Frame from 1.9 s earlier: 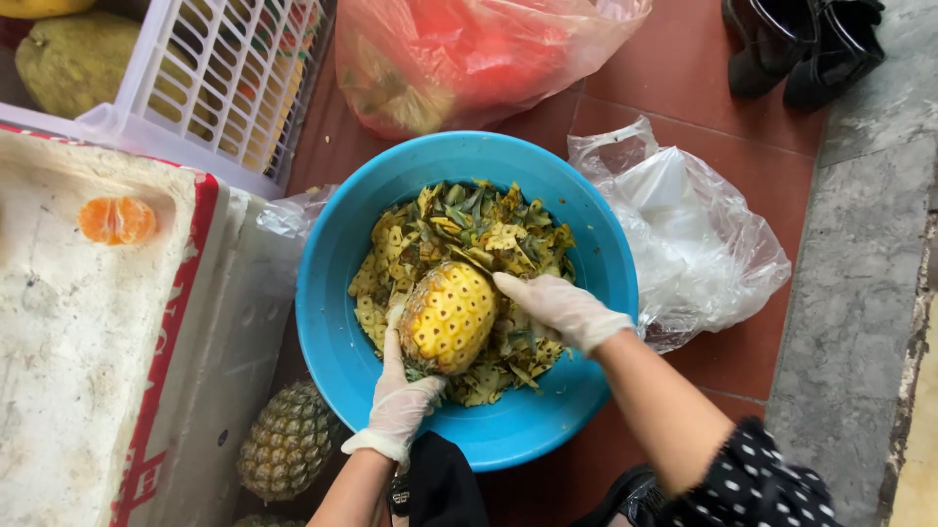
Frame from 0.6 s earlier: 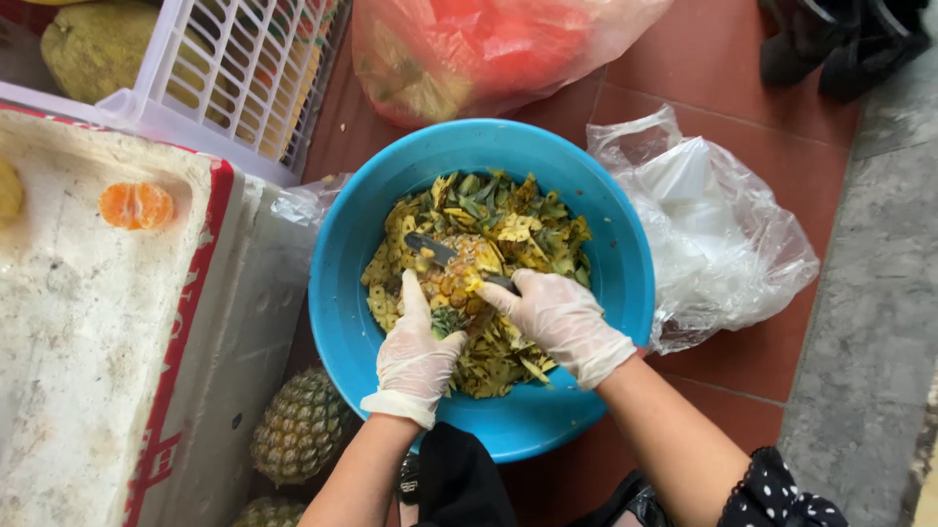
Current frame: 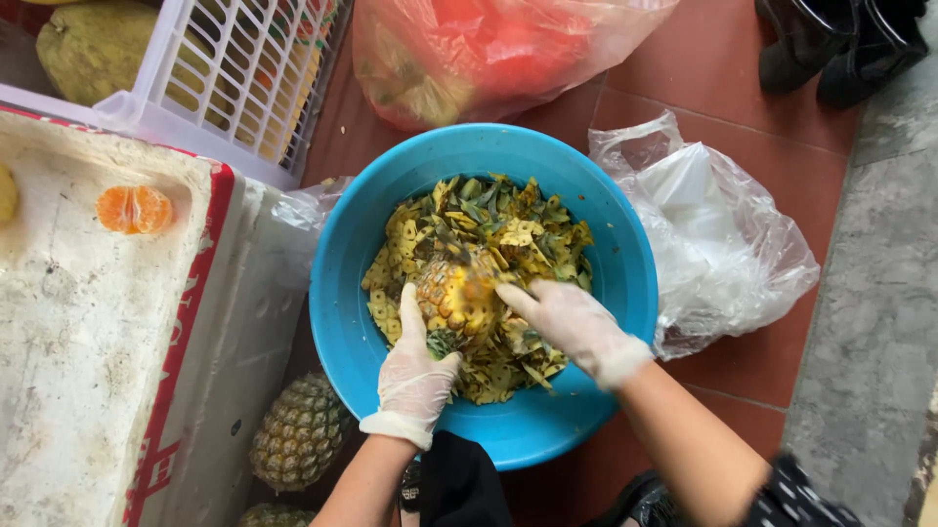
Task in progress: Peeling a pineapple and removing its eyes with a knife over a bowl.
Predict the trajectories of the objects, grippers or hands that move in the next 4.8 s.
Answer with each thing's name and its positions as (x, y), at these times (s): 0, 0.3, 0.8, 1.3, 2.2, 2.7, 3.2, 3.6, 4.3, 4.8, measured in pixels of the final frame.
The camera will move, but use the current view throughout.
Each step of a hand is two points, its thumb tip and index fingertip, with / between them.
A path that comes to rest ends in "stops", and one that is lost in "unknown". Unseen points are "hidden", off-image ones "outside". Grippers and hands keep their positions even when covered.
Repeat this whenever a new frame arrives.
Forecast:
knife with a dark blade and wooden handle: (492, 281) (498, 265) (580, 320) (518, 340) (510, 282) (483, 275) (497, 270) (506, 269) (499, 296) (499, 276)
left hand: (461, 354)/(406, 284) (456, 366)/(405, 292) (462, 336)/(420, 304) (461, 341)/(404, 280) (457, 353)/(404, 296) (467, 351)/(404, 290) (452, 356)/(404, 294) (455, 376)/(406, 302) (466, 351)/(407, 302) (454, 368)/(406, 304)
right hand: (491, 284)/(527, 317) (498, 273)/(530, 312) (590, 308)/(554, 371) (537, 375)/(570, 365) (517, 307)/(535, 343) (493, 297)/(526, 313) (499, 279)/(530, 316) (513, 280)/(532, 335) (501, 324)/(536, 333) (510, 291)/(538, 322)

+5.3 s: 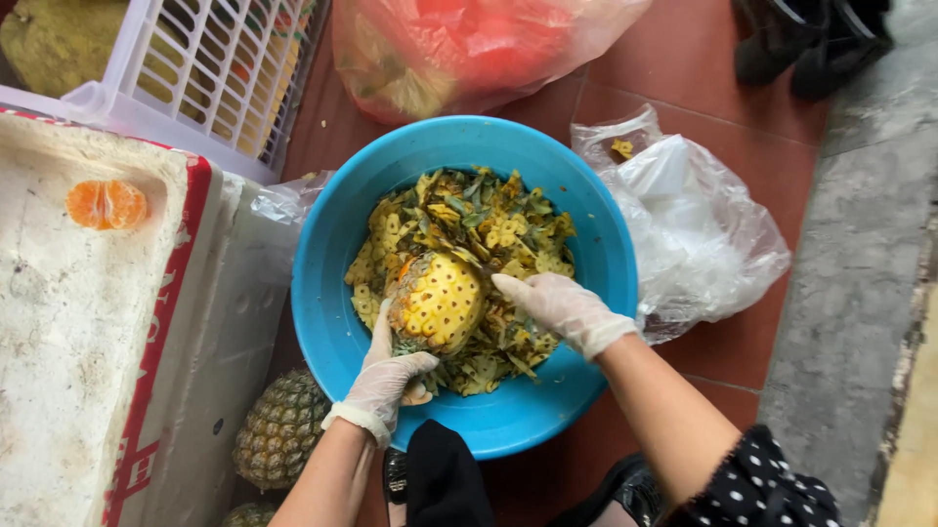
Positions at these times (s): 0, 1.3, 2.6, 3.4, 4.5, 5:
partly peeled yellow pineapple: (437, 305) (441, 302) (447, 283) (444, 283) (442, 285) (440, 291)
knife with a dark blade and wooden handle: (481, 266) (502, 279) (500, 282) (502, 283) (502, 319) (462, 279)
left hand: (435, 361)/(393, 300) (435, 359)/(393, 312) (441, 330)/(395, 264) (432, 343)/(394, 273) (448, 326)/(389, 266) (454, 331)/(392, 275)
right hand: (492, 273)/(525, 316) (507, 282)/(526, 341) (506, 303)/(520, 332) (492, 294)/(524, 318) (526, 346)/(545, 353) (467, 306)/(503, 320)

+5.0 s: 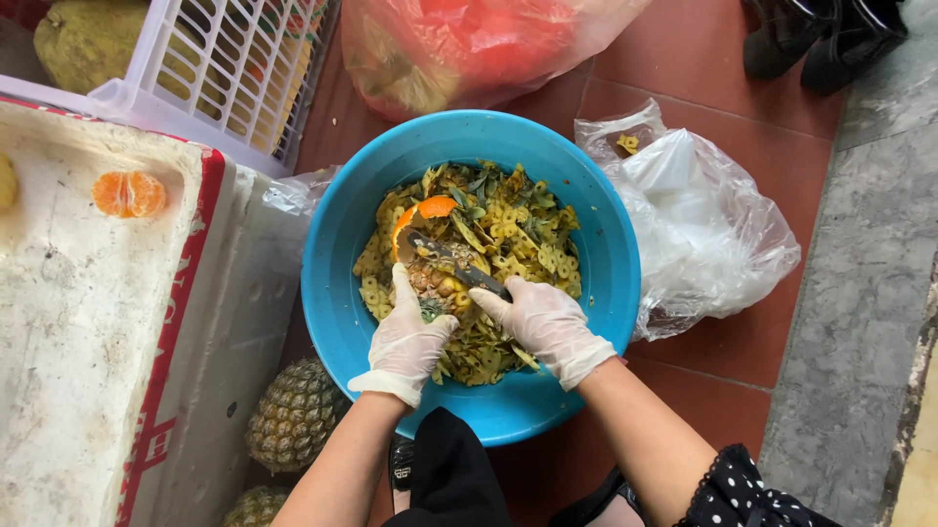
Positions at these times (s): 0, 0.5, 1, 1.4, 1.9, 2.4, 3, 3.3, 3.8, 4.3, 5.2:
partly peeled yellow pineapple: (444, 283) (441, 299) (439, 308) (439, 297) (396, 301) (447, 262) (453, 264) (451, 265) (446, 284) (444, 282) (449, 270)
knife with a dark blade and wooden handle: (466, 271) (485, 274) (487, 278) (566, 263) (511, 299) (504, 311) (475, 260) (491, 277) (490, 268) (474, 248) (493, 311)
left hand: (457, 321)/(398, 267) (452, 343)/(391, 282) (446, 352)/(386, 284) (438, 338)/(387, 295) (391, 356)/(329, 283) (461, 306)/(398, 251) (462, 310)/(403, 249) (463, 320)/(403, 261) (455, 338)/(397, 272) (451, 340)/(391, 274) (458, 321)/(394, 267)
right hand: (471, 297)/(507, 312) (476, 282)/(509, 299) (495, 284)/(527, 323) (559, 263)/(554, 322) (533, 309)/(544, 367) (524, 337)/(546, 345) (477, 280)/(512, 301) (489, 294)/(524, 316) (490, 286)/(529, 322) (478, 257)/(513, 311) (497, 343)/(538, 339)

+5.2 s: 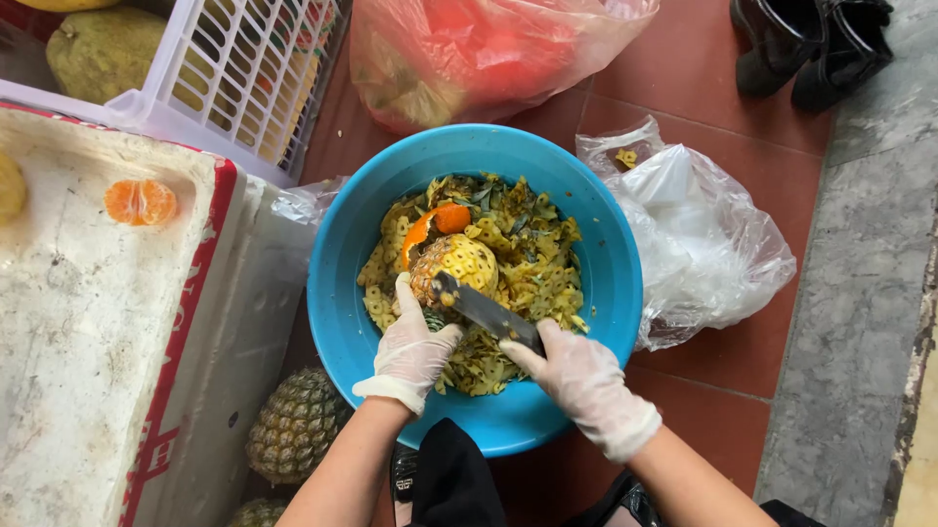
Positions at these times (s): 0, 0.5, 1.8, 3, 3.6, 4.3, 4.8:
partly peeled yellow pineapple: (453, 275) (448, 287) (449, 286) (443, 293) (451, 268) (452, 274) (447, 283)
knife with a dark blade and wooden handle: (495, 316) (529, 293) (485, 258) (518, 274) (492, 316) (480, 271) (485, 268)
left hand: (462, 326)/(398, 272) (453, 321)/(415, 306) (454, 339)/(394, 283) (436, 345)/(390, 285) (447, 322)/(397, 265) (454, 329)/(398, 272) (447, 336)/(393, 275)
right hand: (500, 348)/(540, 344) (528, 295)/(540, 337) (491, 281)/(518, 310) (514, 272)/(523, 334) (503, 345)/(538, 340) (481, 296)/(515, 317) (483, 288)/(516, 315)

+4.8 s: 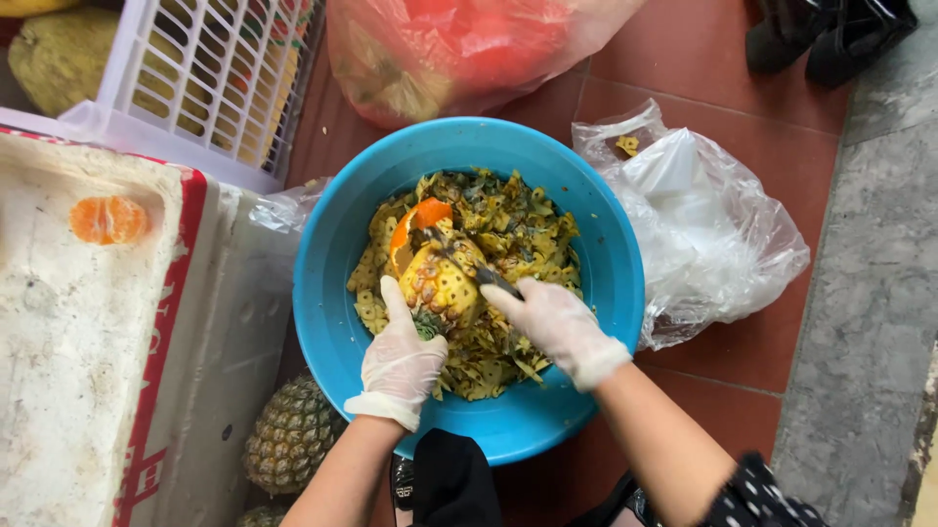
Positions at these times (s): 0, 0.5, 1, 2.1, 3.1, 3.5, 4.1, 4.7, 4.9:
knife with a dark blade and wooden handle: (481, 271) (482, 261) (486, 316) (482, 296) (484, 268) (490, 287) (482, 275) (484, 264) (502, 296)
left hand: (443, 342)/(386, 280) (428, 357)/(379, 289) (449, 330)/(382, 281) (453, 327)/(384, 284) (438, 352)/(377, 292) (453, 345)/(388, 285) (464, 346)/(394, 285) (453, 352)/(385, 287) (444, 358)/(380, 288)
right hand: (478, 292)/(514, 318) (491, 270)/(518, 311) (510, 351)/(536, 357) (483, 318)/(519, 330) (492, 278)/(522, 318) (515, 326)/(535, 355) (486, 300)/(524, 316) (479, 283)/(513, 314) (511, 320)/(544, 345)

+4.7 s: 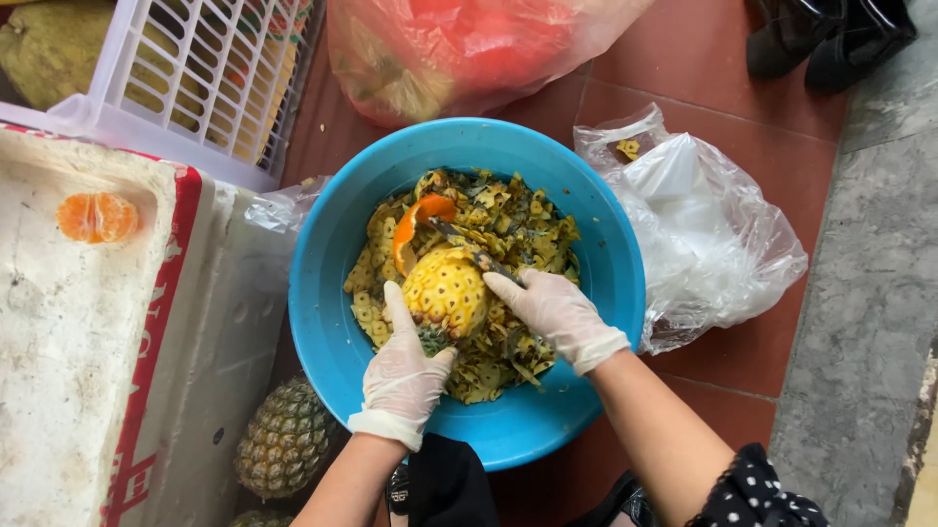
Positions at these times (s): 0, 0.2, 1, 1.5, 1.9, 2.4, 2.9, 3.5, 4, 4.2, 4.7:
knife with a dark blade and wooden handle: (485, 262) (502, 295) (481, 254) (492, 272) (540, 283) (494, 341) (499, 332) (498, 291) (492, 261) (536, 291) (609, 335)
left hand: (452, 350)/(384, 284) (442, 357)/(378, 285) (425, 363)/(379, 283) (420, 358)/(380, 282) (424, 330)/(410, 315) (446, 333)/(390, 283) (461, 332)/(389, 286) (457, 335)/(386, 294) (437, 360)/(394, 297) (439, 359)/(395, 299) (450, 360)/(382, 313)
right hand: (480, 281)/(513, 313) (511, 319)/(543, 345) (532, 300)/(544, 352) (504, 294)/(520, 347) (550, 291)/(528, 354) (503, 377)/(545, 359) (506, 360)/(543, 366) (496, 311)/(529, 335) (504, 280)/(527, 334) (544, 288)/(535, 345) (624, 356)/(625, 394)

